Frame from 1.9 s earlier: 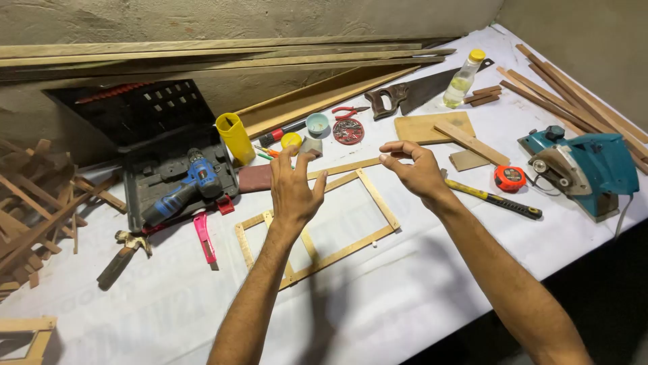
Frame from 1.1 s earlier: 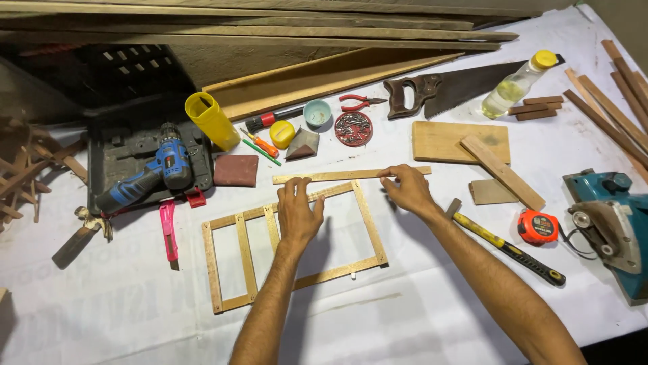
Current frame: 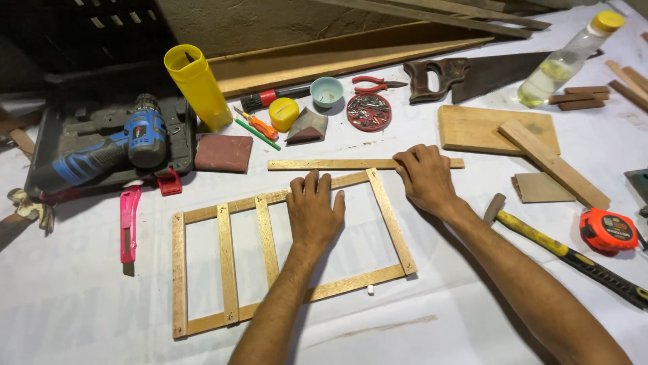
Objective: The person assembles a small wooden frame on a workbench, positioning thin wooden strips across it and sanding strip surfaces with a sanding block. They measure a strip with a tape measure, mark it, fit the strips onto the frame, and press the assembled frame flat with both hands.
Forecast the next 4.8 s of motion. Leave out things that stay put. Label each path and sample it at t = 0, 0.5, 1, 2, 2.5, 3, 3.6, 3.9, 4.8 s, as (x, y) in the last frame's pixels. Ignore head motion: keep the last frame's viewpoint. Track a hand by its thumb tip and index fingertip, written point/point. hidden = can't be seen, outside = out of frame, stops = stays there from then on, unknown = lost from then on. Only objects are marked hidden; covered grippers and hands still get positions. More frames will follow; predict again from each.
long thin wooden strip: (367, 164) (434, 190) (465, 255) (437, 248) (437, 248) (437, 248) (449, 244) (457, 250) (417, 263)
ladder-like wooden frame: (292, 250) (291, 270) (282, 264) (259, 241) (200, 250) (180, 256) (165, 259) stops
small white chalk piece: (371, 289) (371, 289) (371, 289) (371, 289) (371, 289) (371, 289) (371, 289) (344, 289) hidden
left hand: (341, 196)/(327, 178) (388, 219)/(377, 186) (435, 240)/(430, 216) (240, 253)/(237, 243) (168, 271)/(164, 260) (248, 238)/(241, 227) (361, 249)/(356, 234) (356, 319)/(351, 303) (359, 226)/(355, 220)
right hand: (397, 169)/(396, 158) (457, 204)/(450, 203) (456, 249)/(468, 224) (361, 254)/(365, 227) (288, 271)/(290, 242) (335, 247)/(343, 216) (448, 253)/(456, 224) (457, 252)/(459, 240) (422, 262)/(413, 255)

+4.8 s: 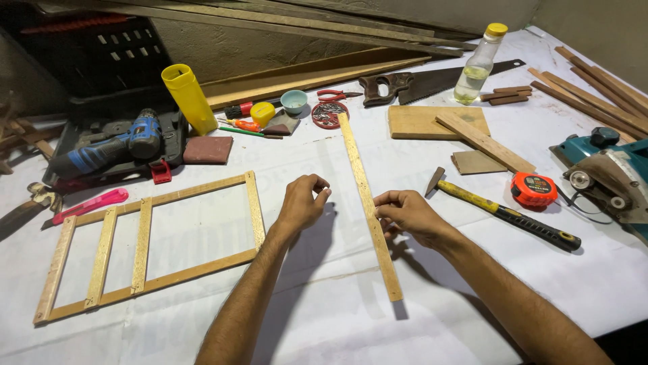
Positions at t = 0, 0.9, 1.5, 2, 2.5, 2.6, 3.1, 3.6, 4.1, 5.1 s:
long thin wooden strip: (369, 206) (348, 221) (349, 225) (348, 219) (354, 224) stops
flat tan sanding block: (478, 162) (478, 162) (478, 162) (478, 162) (478, 162) (478, 162) (482, 160) (431, 134) (380, 140) (360, 224)
left hand: (327, 191)/(324, 188) (337, 213)/(335, 187) (336, 215)/(332, 187) (337, 191)/(339, 161) (434, 170)/(434, 145) (455, 174)/(454, 149) (461, 170)/(456, 167) (419, 140)/(414, 144) (343, 140)/(332, 135) (350, 233)/(356, 215)
right hand: (377, 212)/(371, 209) (344, 227)/(350, 201) (343, 226)/(347, 198) (357, 193)/(358, 183) (473, 168)/(474, 156) (493, 172)/(493, 157) (505, 175)/(507, 156) (450, 128)/(439, 123) (396, 136)/(400, 139) (369, 235)/(364, 221)

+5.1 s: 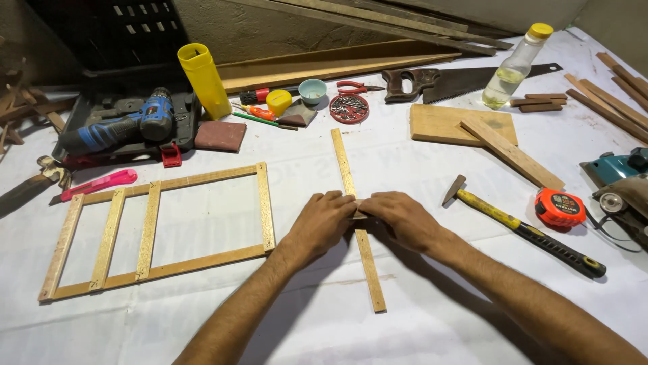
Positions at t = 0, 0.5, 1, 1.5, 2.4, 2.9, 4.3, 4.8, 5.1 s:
flat tan sanding block: (359, 212) (355, 197) (347, 174) (358, 227) (345, 163) (357, 229) (354, 202) (347, 163) (379, 108)
left hand: (349, 220)/(356, 202) (333, 204)/(347, 188) (334, 180)/(341, 164) (340, 233)/(350, 212) (330, 169)/(338, 158) (342, 237)/(349, 220) (340, 212)/(350, 195) (336, 169)/(339, 160) (295, 120)/(296, 111)
right hand: (368, 223)/(364, 209) (367, 208)/(354, 191) (356, 181)/(351, 173) (375, 238)/(360, 218) (356, 173)/(347, 159) (375, 243)/(360, 221) (376, 217)/(355, 196) (359, 167)/(346, 154) (393, 123)/(380, 115)

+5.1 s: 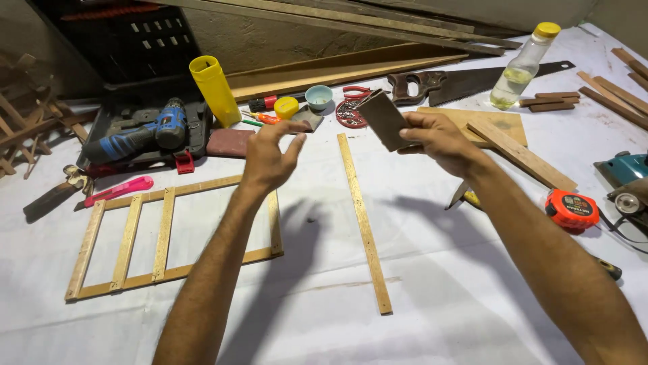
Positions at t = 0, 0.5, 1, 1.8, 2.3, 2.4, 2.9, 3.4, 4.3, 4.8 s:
flat tan sanding block: (387, 121) (381, 179) (357, 208) (351, 174) (356, 212) (355, 203) (351, 168) (450, 167) (495, 181) (495, 181)
left hand: (304, 136)/(305, 127) (340, 183)/(327, 151) (342, 218)/(346, 207) (340, 185)/(343, 177) (342, 226)/(345, 213) (341, 216)/(344, 205) (340, 184)/(341, 164) (433, 161)/(430, 150) (355, 146)/(350, 137) (280, 160)/(282, 156)
right hand: (401, 135)/(388, 127) (395, 190)/(382, 179) (372, 223)/(358, 204) (366, 184)/(352, 173) (369, 227)/(355, 208) (366, 214)/(353, 197) (367, 171)/(351, 154) (464, 164)/(460, 152) (411, 179)/(413, 170) (353, 206)/(368, 189)

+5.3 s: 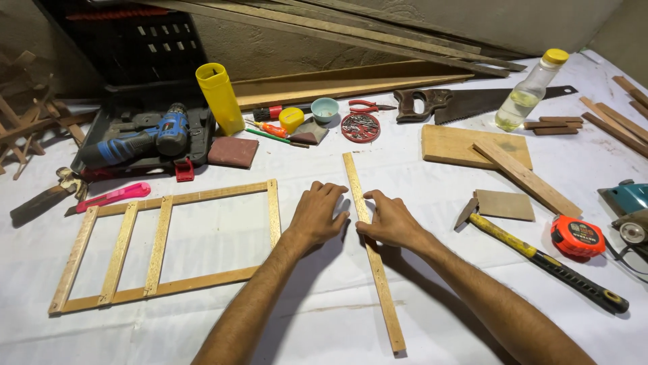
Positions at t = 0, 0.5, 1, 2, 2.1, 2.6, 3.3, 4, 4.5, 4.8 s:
long thin wooden strip: (373, 249) (364, 235) (361, 235) (363, 240) stops
flat tan sanding block: (504, 206) (504, 206) (504, 206) (513, 207) (515, 209) (512, 190) (371, 200) (367, 236) (371, 245) (363, 242)
left hand: (344, 214)/(344, 191) (346, 202)/(346, 183) (349, 203)/(346, 183) (502, 215)/(499, 193) (504, 215)/(503, 194) (505, 187)/(498, 180) (361, 206)/(345, 180) (358, 242)/(357, 227) (352, 239)/(359, 231) (352, 245)/(358, 234)
right hand: (360, 225)/(370, 196) (350, 209)/(356, 185) (353, 208)/(357, 185) (524, 217)/(529, 192) (525, 218)/(530, 194) (527, 199)/(530, 187) (398, 203)/(382, 192) (387, 240)/(376, 226) (388, 246)/(372, 224) (384, 240)/(365, 231)

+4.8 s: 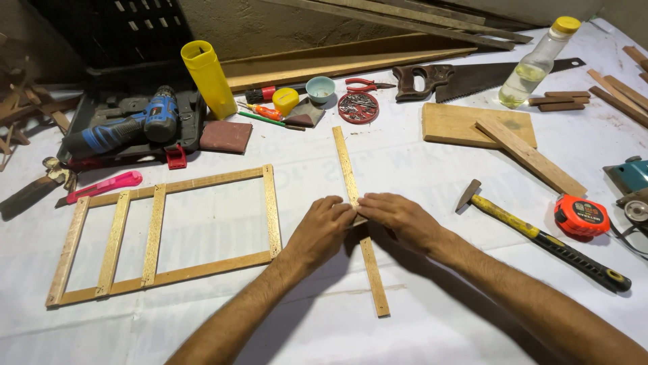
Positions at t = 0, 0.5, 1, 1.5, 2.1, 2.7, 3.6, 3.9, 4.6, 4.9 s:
flat tan sanding block: (359, 218) (350, 193) (349, 178) (360, 225) (346, 165) (358, 227) (344, 169) (361, 226) (346, 170) (344, 165)
left hand: (348, 221)/(353, 210) (331, 205)/(336, 203) (336, 188)/(340, 187) (347, 242)/(351, 226) (334, 176)/(339, 170) (339, 240)/(343, 240) (330, 183)/(346, 172) (344, 250)/(355, 226) (330, 189)/(341, 170) (334, 181)/(340, 170)
right hand: (380, 214)/(361, 207) (366, 206)/(350, 193) (361, 188)/(351, 175) (381, 237)/(364, 219) (356, 172)/(347, 165) (373, 241)/(359, 220) (362, 180)/(344, 169) (385, 237)/(360, 218) (369, 186)/(346, 166) (360, 178)/(345, 167)

